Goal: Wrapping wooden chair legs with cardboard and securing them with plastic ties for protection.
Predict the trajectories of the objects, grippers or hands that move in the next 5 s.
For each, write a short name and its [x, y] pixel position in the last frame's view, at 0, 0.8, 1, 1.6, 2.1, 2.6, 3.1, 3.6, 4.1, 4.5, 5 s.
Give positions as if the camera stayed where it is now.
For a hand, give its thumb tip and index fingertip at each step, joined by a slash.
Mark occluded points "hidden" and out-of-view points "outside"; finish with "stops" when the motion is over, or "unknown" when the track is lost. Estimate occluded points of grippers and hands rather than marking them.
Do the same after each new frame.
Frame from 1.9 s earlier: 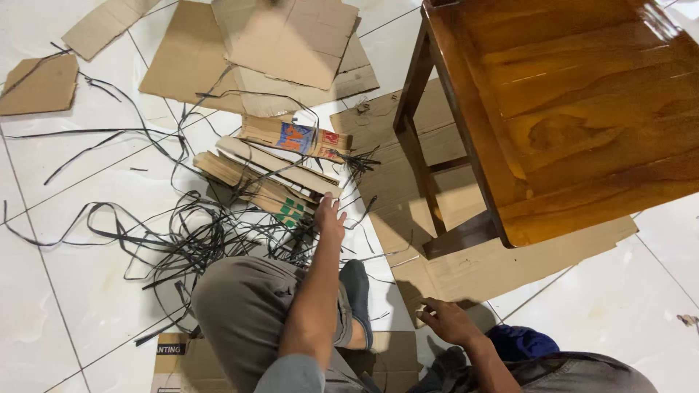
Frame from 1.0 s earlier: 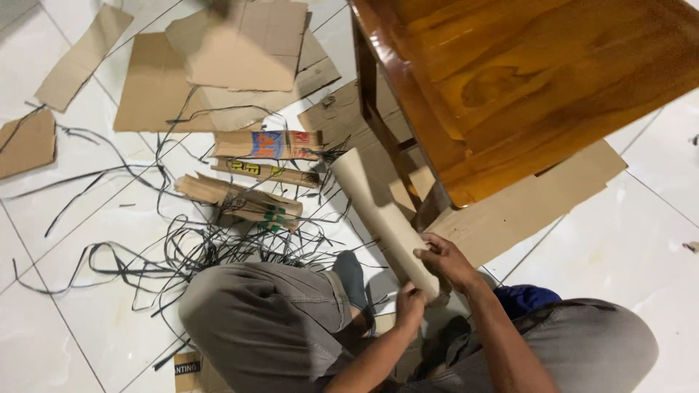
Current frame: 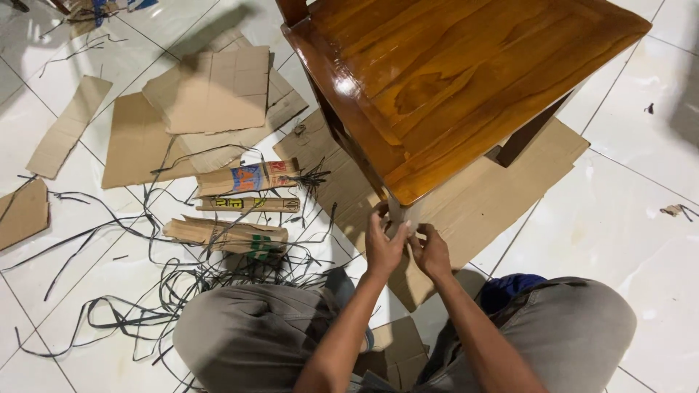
black plastic tie: hidden hidden hidden hidden hidden hidden hidden hidden hidden [322, 251] [352, 231]
left hand: [413, 222]/[389, 205] [406, 221]/[390, 204] [404, 224]/[388, 210] [405, 227]/[380, 216] [379, 237]/[369, 230] [350, 249]/[338, 243] [340, 260]/[328, 258] [348, 261]/[335, 262] [315, 279]/[306, 279] [319, 250]/[313, 246] [343, 222]/[339, 223]
right hand: [410, 237]/[419, 230] [406, 227]/[418, 204] [404, 229]/[417, 209] [409, 235]/[427, 213] [400, 257]/[416, 247] [394, 270]/[400, 260] [381, 275]/[388, 270] [375, 273]/[382, 263] [376, 275]/[383, 266] [377, 273]/[383, 264] [378, 239]/[371, 232]

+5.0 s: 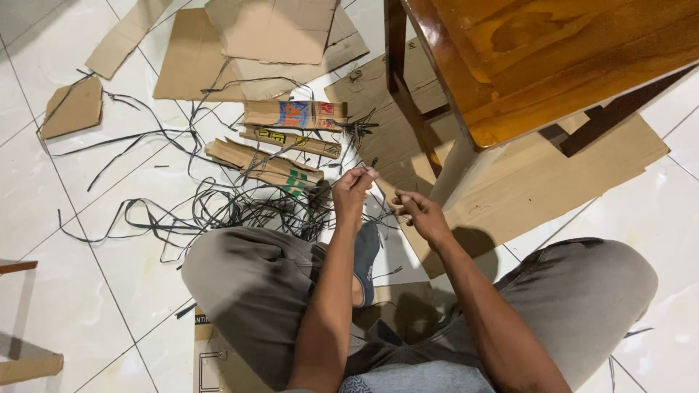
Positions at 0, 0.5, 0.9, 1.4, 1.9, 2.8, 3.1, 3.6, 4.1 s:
plain folded cardboard strip: [461, 170] [461, 170] [461, 170] [454, 159] [447, 166] [437, 165] [436, 168] [437, 170] [442, 171]
black plastic tie: [380, 186] [395, 176] [467, 195] [495, 147] [470, 150] [422, 155] [424, 154] [433, 166] [446, 172]
left hand: [374, 174]/[370, 174] [375, 161]/[372, 165] [445, 157]/[413, 136] [478, 163]/[449, 130] [481, 167]/[452, 137] [426, 146]/[425, 145] [427, 151]/[419, 151] [431, 166]/[427, 174] [447, 175]/[445, 177]
right hand: [404, 199]/[398, 193] [412, 185]/[413, 193] [489, 203]/[492, 202] [499, 158]/[499, 164] [477, 152]/[470, 166] [433, 169]/[463, 168] [436, 172]/[462, 169] [440, 170]/[465, 168] [452, 172]/[468, 163]

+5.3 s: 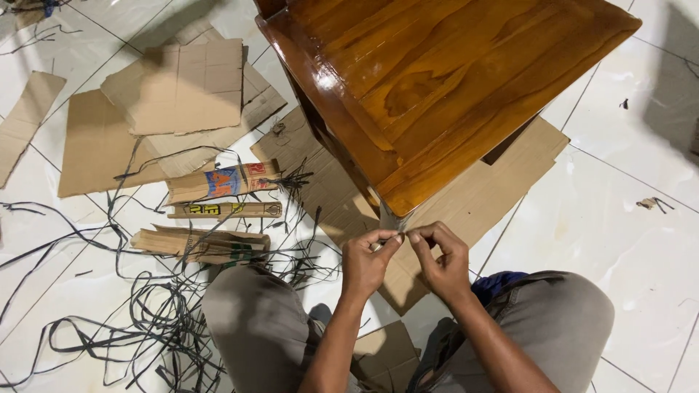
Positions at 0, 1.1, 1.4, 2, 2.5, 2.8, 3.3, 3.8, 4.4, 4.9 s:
left hand: [395, 244]/[398, 237] [395, 238]/[400, 234] [392, 238]/[394, 234] [393, 233]/[396, 233] [377, 221]/[384, 223] [392, 223]/[395, 226] [397, 241]/[398, 224] [382, 228]/[380, 227] [384, 237]/[397, 232] [390, 233]/[393, 228]
right hand: [414, 233]/[411, 241] [404, 241]/[405, 244] [405, 240]/[402, 236] [401, 238]/[402, 235] [404, 234]/[404, 237] [405, 235]/[405, 231] [402, 238]/[400, 235] [417, 229]/[417, 225] [423, 234]/[416, 225] [427, 233]/[412, 234]

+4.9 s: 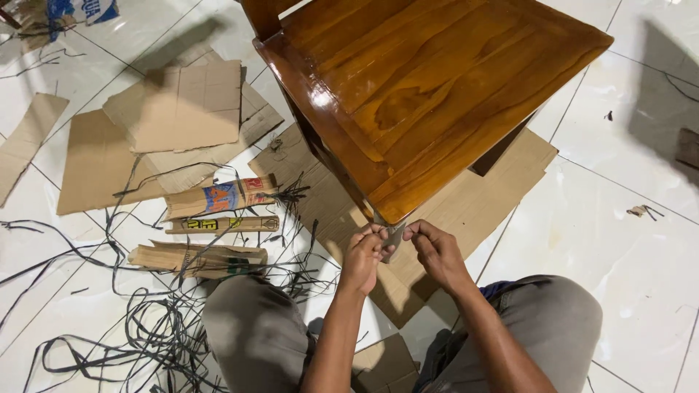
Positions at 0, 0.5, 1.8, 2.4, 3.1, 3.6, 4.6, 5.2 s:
left hand: [383, 240]/[386, 235] [385, 239]/[391, 237] [393, 228]/[395, 230] [388, 226]/[383, 233] [386, 229]/[383, 232] [385, 229]/[382, 231] [388, 231]/[387, 227] [377, 225]/[377, 222]
right hand: [419, 238]/[404, 240] [419, 234]/[408, 232] [401, 240]/[401, 223] [399, 238]/[398, 237] [400, 228]/[400, 226] [397, 229]/[391, 225] [397, 231]/[393, 228] [396, 230]/[398, 231]

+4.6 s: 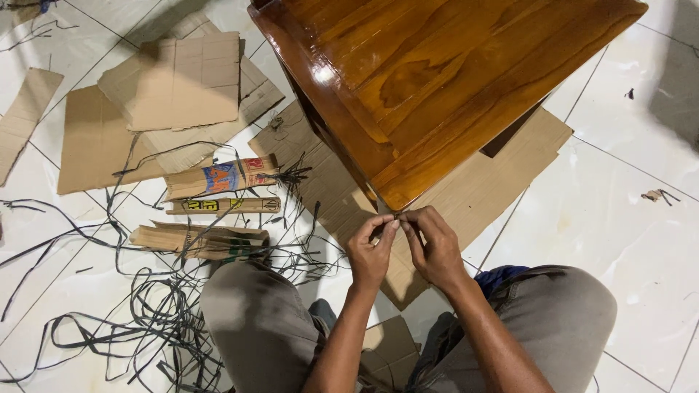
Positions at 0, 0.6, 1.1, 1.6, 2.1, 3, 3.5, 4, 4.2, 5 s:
black plastic tie: hidden hidden hidden hidden [338, 261] [359, 236] [374, 238] [393, 238] [393, 235] [415, 192]
left hand: [396, 223]/[395, 219] [384, 218]/[385, 214] [378, 210]/[378, 203] [369, 222]/[367, 220] [346, 261]/[338, 257] [345, 224]/[329, 219] [371, 226]/[368, 223] [381, 227]/[376, 230] [395, 231]/[390, 233] [371, 190]/[377, 188]
right hand: [406, 224]/[402, 221] [404, 222]/[407, 224] [408, 235]/[411, 239] [397, 260]/[397, 258] [379, 271]/[379, 268] [385, 254]/[384, 249] [381, 245]/[380, 248] [413, 241]/[410, 229] [397, 238]/[393, 236] [436, 183]/[432, 186]

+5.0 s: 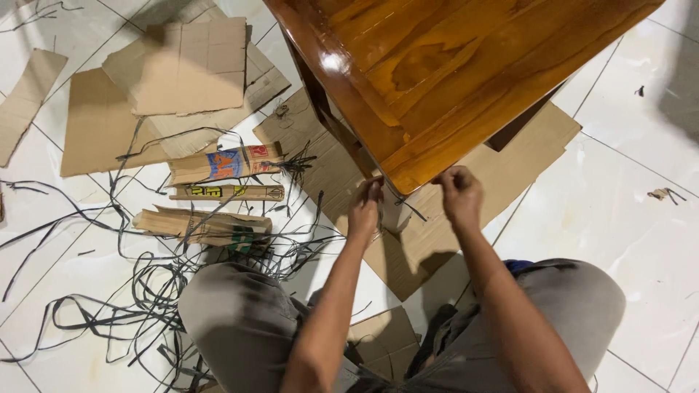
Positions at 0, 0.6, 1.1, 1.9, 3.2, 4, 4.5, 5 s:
black plastic tie: [421, 186] [418, 202] [388, 199] [383, 209] [395, 237] [393, 244] [393, 233] [389, 231]
left hand: [376, 182]/[383, 180] [387, 177]/[387, 166] [386, 193]/[383, 188] [376, 208]/[378, 209] [397, 236]/[393, 233] [398, 234]/[393, 235] [395, 239]/[392, 237] [384, 242]/[385, 228]
right hand: [442, 177]/[438, 180] [415, 188]/[413, 188] [413, 192]/[411, 190] [418, 195]/[412, 196] [403, 234]/[401, 235] [389, 252]/[388, 256] [398, 230]/[399, 229] [397, 229]/[397, 229]

